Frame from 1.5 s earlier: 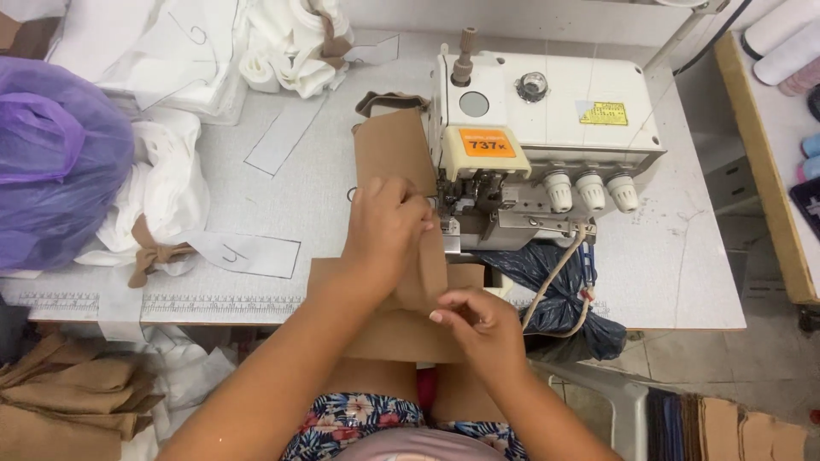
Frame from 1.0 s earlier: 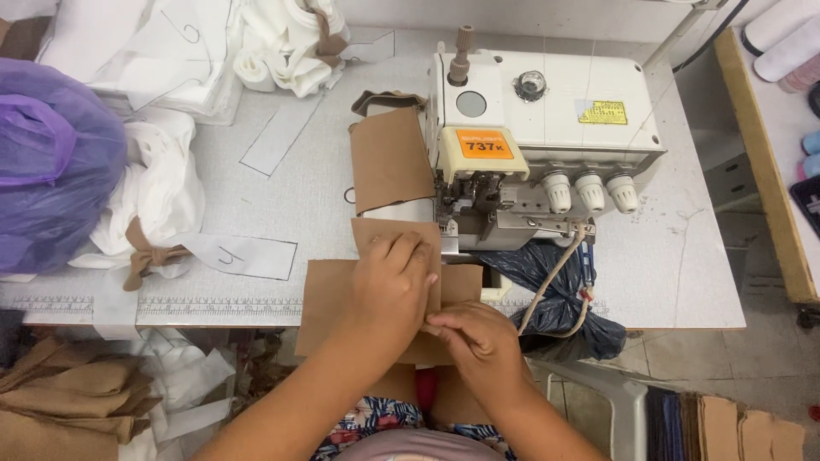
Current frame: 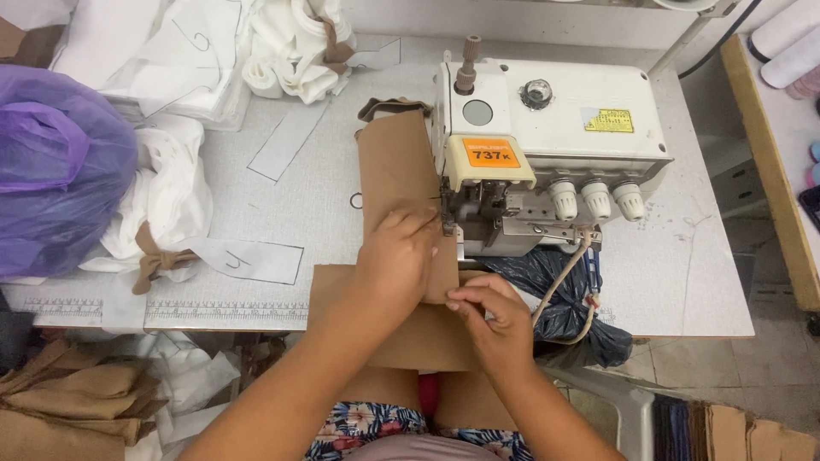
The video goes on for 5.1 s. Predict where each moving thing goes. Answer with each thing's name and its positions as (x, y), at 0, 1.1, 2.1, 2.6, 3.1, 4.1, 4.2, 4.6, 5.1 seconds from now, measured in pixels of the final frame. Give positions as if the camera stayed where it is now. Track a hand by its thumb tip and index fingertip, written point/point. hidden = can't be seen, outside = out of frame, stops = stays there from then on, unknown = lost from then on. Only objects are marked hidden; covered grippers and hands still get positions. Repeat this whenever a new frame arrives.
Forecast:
brown fabric piece: (413, 250) (396, 166) stops
brown fabric piece: (416, 336) (395, 318) (394, 327) (352, 412) (397, 405) (389, 383) (389, 379) (395, 326) (415, 289)
left hand: (429, 241)/(439, 221) (339, 236)/(340, 215) (304, 289)/(313, 282) (351, 353)/(365, 362) (421, 421)/(420, 359) (355, 365)/(355, 360) (356, 361)/(353, 358) (394, 264)/(396, 245) (433, 240)/(426, 235)
right hand: (451, 300)/(449, 294) (474, 301)/(482, 309) (494, 329)/(494, 321) outside (425, 400)/(423, 389) (446, 391)/(442, 386) (445, 393)/(442, 386) (429, 361)/(430, 342) (439, 339)/(429, 325)

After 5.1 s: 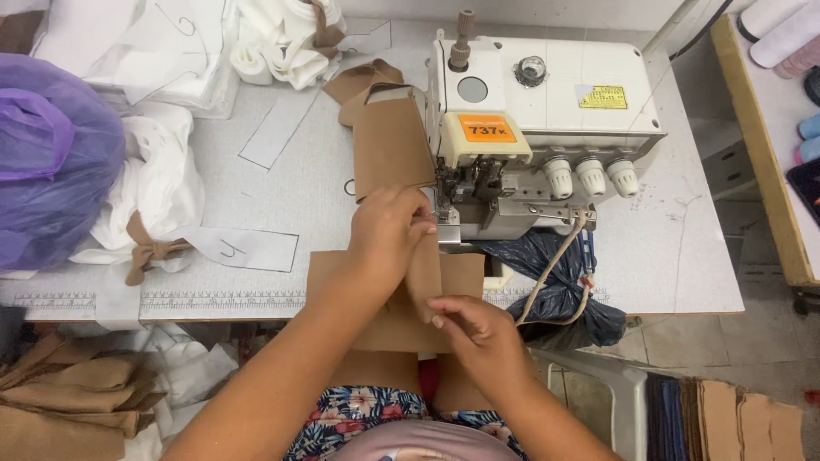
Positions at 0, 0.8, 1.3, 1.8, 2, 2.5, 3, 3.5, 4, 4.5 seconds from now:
brown fabric piece: (413, 271) (408, 249) (407, 201) (406, 151) (394, 152) stops
brown fabric piece: (391, 327) (391, 327) (391, 327) (396, 301) (395, 303) (388, 302) (394, 318) (425, 343) (424, 374) (424, 379)
left hand: (430, 222)/(422, 217) (433, 246)/(442, 223) (433, 192)/(432, 177) (410, 133)/(413, 120) (376, 162)/(377, 137) (317, 281)/(319, 260) (316, 290)/(315, 288) (378, 386)/(422, 371) (431, 367)/(428, 371) (428, 366)/(425, 375)
right hand: (438, 319)/(429, 306) (449, 299)/(445, 294) (447, 248)/(447, 237) (473, 288)/(491, 285) (468, 283)/(486, 289) (458, 322)/(458, 333) (492, 310)/(493, 312) (482, 341)/(475, 330) (455, 373)/(441, 361) (444, 388)/(432, 375)

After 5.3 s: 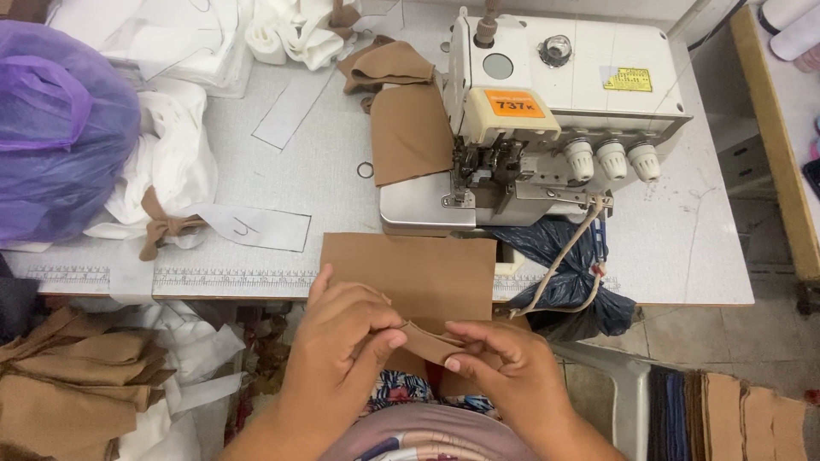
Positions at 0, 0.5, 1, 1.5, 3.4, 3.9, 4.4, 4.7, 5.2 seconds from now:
brown fabric piece: (427, 346) (419, 339) (420, 247) (417, 232) (403, 132) stops
left hand: (400, 328)/(399, 336) (384, 313)/(383, 327) (442, 193)/(430, 193) (450, 225)/(448, 215) (475, 328)/(468, 303) (436, 263)/(436, 281) (446, 275)/(440, 294) (442, 278)/(436, 297) (333, 275)/(343, 274)
right hand: (448, 362)/(447, 328) (448, 357)/(449, 321) (445, 295)/(440, 285) (457, 289)/(455, 284) outside/(420, 457) (508, 346)/(498, 348) (496, 326)/(500, 309) (480, 320)/(471, 298) (454, 294)/(458, 286)

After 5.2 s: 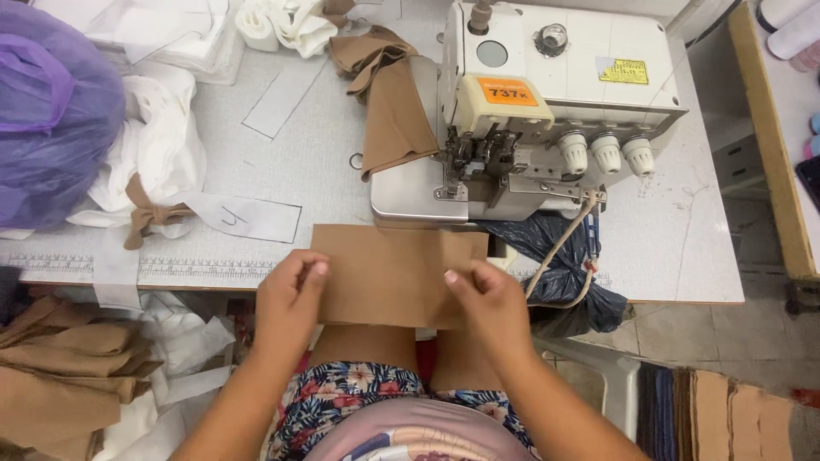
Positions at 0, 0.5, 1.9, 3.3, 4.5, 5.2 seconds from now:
brown fabric piece: (388, 278) (321, 351) (383, 346) (416, 232) (421, 210) (414, 181)
left hand: (322, 266)/(332, 266) (304, 275)/(296, 284) (358, 336)/(351, 333) (412, 184)/(429, 170) (449, 220)/(455, 191) (443, 170)/(445, 147)
right hand: (445, 288)/(449, 280) (374, 424)/(358, 428) (429, 361)/(426, 358) (443, 283)/(431, 273) (459, 269)/(458, 264) (458, 223)/(456, 214)

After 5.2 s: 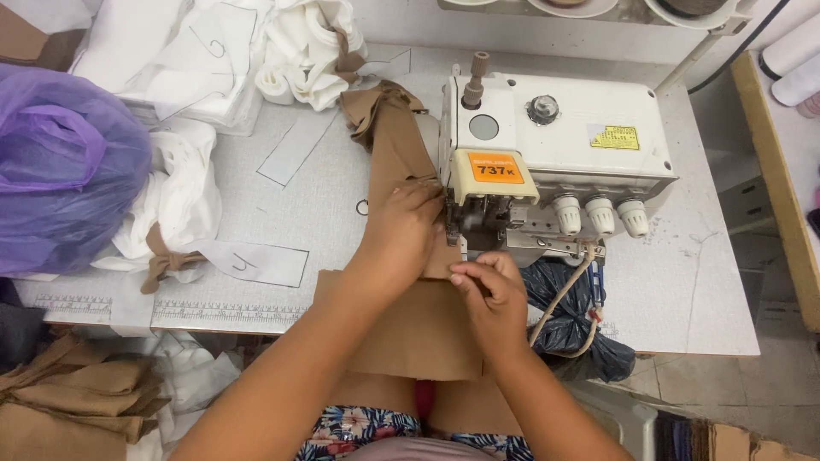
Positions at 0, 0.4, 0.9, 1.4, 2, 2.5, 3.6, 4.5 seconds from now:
brown fabric piece: (413, 234) (417, 184) (404, 177) stops
brown fabric piece: (404, 328) (404, 328) (400, 325) (391, 332) (436, 380) (439, 396) (419, 402) (404, 386)
left hand: (444, 221)/(446, 198) (438, 172)/(443, 152) (332, 288)/(336, 274) (318, 300)/(333, 283) (385, 420)/(422, 409) (440, 412)/(423, 413) (412, 394)/(406, 393) (376, 376)/(371, 381)
right hand: (456, 275)/(454, 266) (478, 310)/(487, 302) (475, 313)/(483, 317) (471, 369)/(465, 361) (481, 372)/(476, 362) (457, 407)/(444, 393) (440, 412)/(439, 387) (452, 387)/(454, 357)

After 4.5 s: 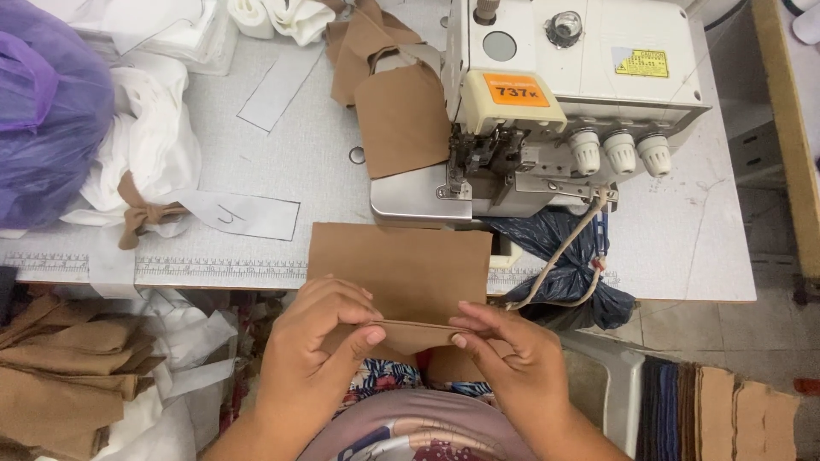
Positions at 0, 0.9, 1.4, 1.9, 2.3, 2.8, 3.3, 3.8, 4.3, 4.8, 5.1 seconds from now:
brown fabric piece: (413, 336) (412, 256) (417, 233) (416, 219) (420, 205) (422, 139) (401, 116) stops
brown fabric piece: (398, 271) (398, 271) (398, 271) (398, 271) (398, 271) (398, 271) (444, 275) (467, 274) (431, 285) stops
left hand: (384, 326)/(378, 331) (406, 196)/(414, 204) (435, 178)/(432, 182) (455, 226)/(459, 196) (436, 197)/(444, 191) (433, 117)/(444, 100) (405, 152)/(403, 126) (362, 275)/(349, 229) (356, 283)/(351, 245) stops
right hand: (459, 337)/(461, 307) (446, 289)/(460, 268) (452, 279)/(441, 275) (462, 273)/(456, 270) (463, 260)/(456, 255) (464, 234)/(471, 213) (474, 263)/(493, 269) (476, 328)/(458, 328) (477, 258)/(488, 268) (482, 269)/(498, 270) (482, 262)/(487, 266)

